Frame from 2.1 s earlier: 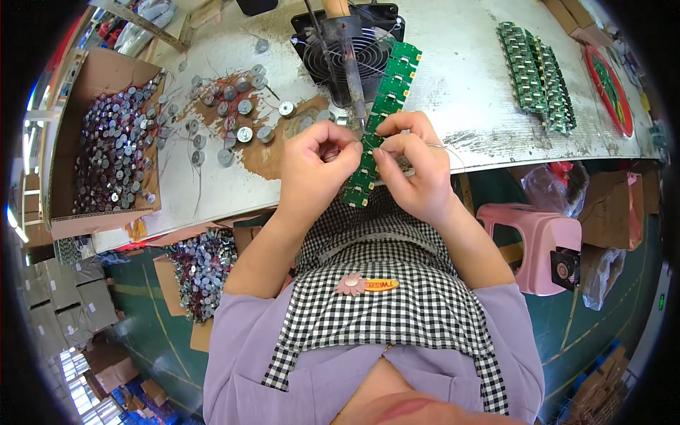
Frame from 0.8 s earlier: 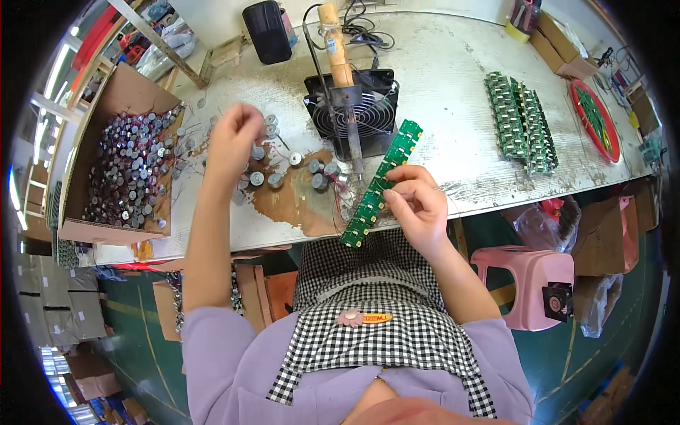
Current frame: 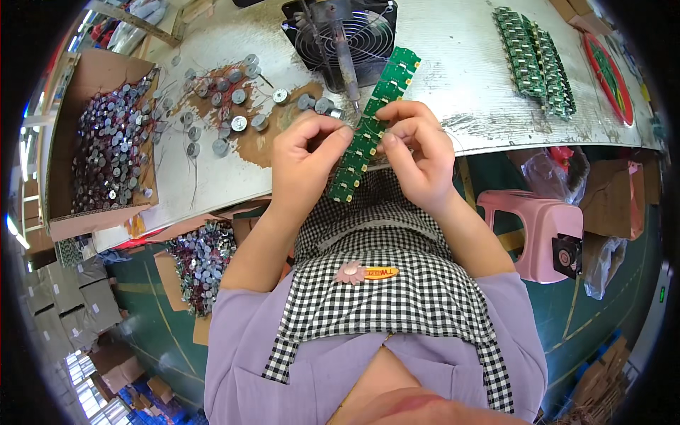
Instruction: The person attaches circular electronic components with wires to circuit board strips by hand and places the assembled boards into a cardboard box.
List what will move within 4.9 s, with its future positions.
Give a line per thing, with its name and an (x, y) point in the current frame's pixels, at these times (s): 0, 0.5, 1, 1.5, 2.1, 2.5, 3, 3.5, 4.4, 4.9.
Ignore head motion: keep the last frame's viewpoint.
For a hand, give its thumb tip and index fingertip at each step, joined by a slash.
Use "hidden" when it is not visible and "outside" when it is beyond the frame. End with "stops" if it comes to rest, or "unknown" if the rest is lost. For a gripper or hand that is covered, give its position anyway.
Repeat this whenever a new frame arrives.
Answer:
green circuit board strip: (373, 123) (371, 113) (371, 121) (369, 120) (371, 125) (375, 142) (374, 146) (374, 140) (370, 136) (367, 131)
round metal component with wires: (280, 97) (280, 97) (280, 97) (280, 97) (280, 97) (280, 97) (273, 100) (266, 103) hidden hidden
left hand: (346, 130)/(344, 131) (349, 115)/(347, 116) (352, 124)/(348, 128) (350, 119)/(345, 123) (356, 129)/(350, 131) (312, 90)/(298, 85) (279, 88)/(271, 90) (252, 91)/(256, 86) (353, 128)/(351, 128) (350, 121)/(350, 123)
right hand: (386, 138)/(391, 138) (379, 127)/(388, 127) (379, 133)/(387, 134) (374, 131)/(381, 129) (377, 138)/(385, 136) (410, 109)/(406, 112) (400, 116)/(398, 118) (392, 121)/(398, 124) (384, 137)/(390, 136) (380, 128)/(387, 126)

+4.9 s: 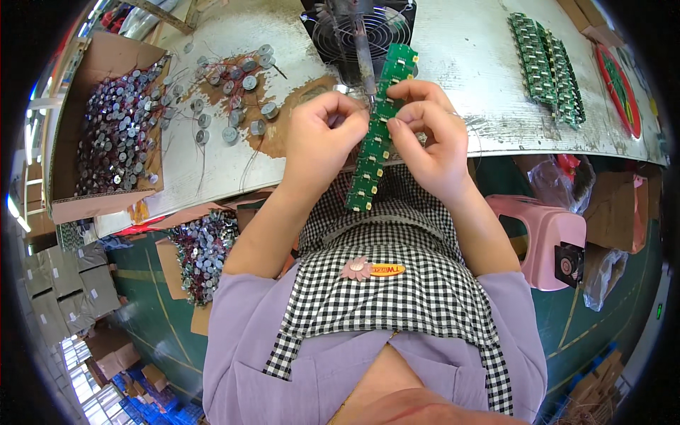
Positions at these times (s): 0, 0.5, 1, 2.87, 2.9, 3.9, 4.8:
green circuit board strip: (380, 126) (380, 132) (378, 127) (378, 152) (376, 153) (372, 139) (372, 147)
round metal component with wires: (257, 127) (257, 127) (257, 127) (328, 109) (328, 109) hidden hidden
left hand: (364, 115)/(363, 118) (368, 120)/(365, 120) (364, 120)/(361, 120) (327, 112)/(327, 104) (333, 114)/(333, 108) (356, 101)/(353, 106) (363, 119)/(360, 119)

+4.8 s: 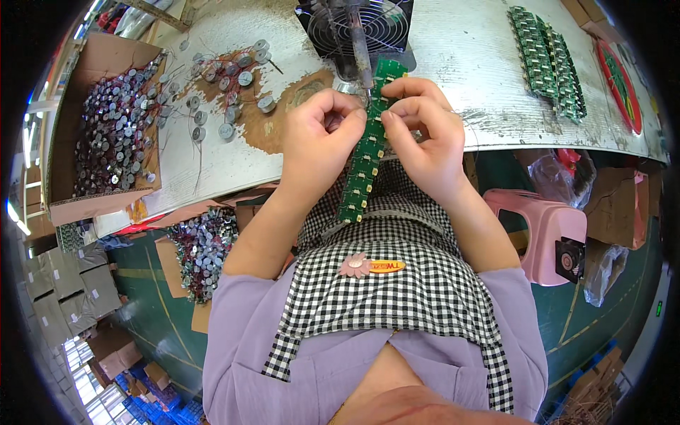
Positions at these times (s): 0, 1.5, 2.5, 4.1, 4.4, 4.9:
green circuit board strip: (370, 141) (373, 152) (362, 155) (360, 148) stops
round metal component with wires: (266, 104) (240, 102) (298, 176) hidden hidden hidden
left hand: (361, 113)/(357, 113) (227, 74)/(233, 70) (316, 122)/(319, 122) (362, 105)/(360, 105) (366, 113)/(363, 114) (362, 111)/(358, 112)
right hand: (387, 115)/(392, 114) (405, 106)/(407, 106) (398, 119)/(401, 118) (389, 114)/(396, 112) (393, 124)/(400, 122) (386, 115)/(393, 113)

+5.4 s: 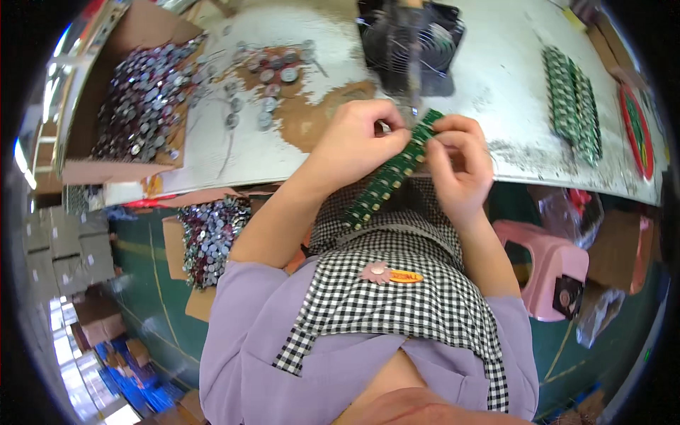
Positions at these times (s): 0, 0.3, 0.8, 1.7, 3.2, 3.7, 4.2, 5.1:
green circuit board strip: (393, 170) (403, 168) (410, 167) (408, 172) (409, 176) (411, 177) (409, 176) (407, 171)
left hand: (399, 135)/(394, 130) (263, 51)/(254, 49) (257, 43)/(257, 28) (259, 39)/(260, 35) unknown
right hand: (431, 141)/(437, 141) (451, 133)/(452, 132) (458, 134)/(458, 134) (456, 133)/(458, 133) (457, 132)/(459, 133) (459, 135)/(462, 137) (454, 135)/(458, 136) (451, 128)/(450, 129)

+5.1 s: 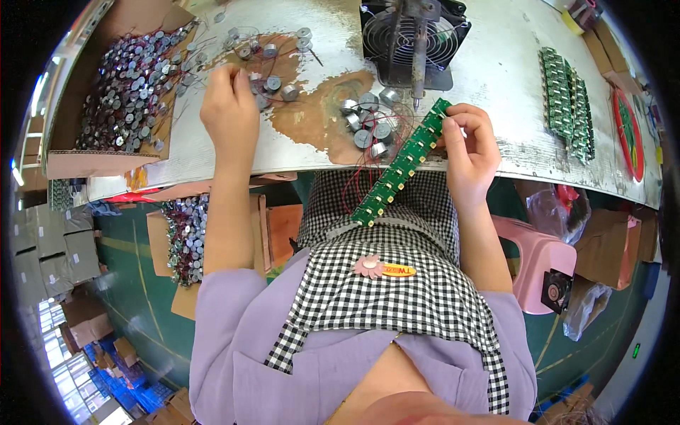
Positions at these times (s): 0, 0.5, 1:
green circuit board strip: (403, 164) (402, 164) (388, 165)
round metal component with wires: (260, 102) (286, 146) hidden
left hand: (243, 73)/(238, 73) (298, 93)/(299, 91) (382, 129)/(380, 128)
right hand: (449, 122)/(448, 123) (455, 125)/(456, 125) (426, 142)/(434, 144)

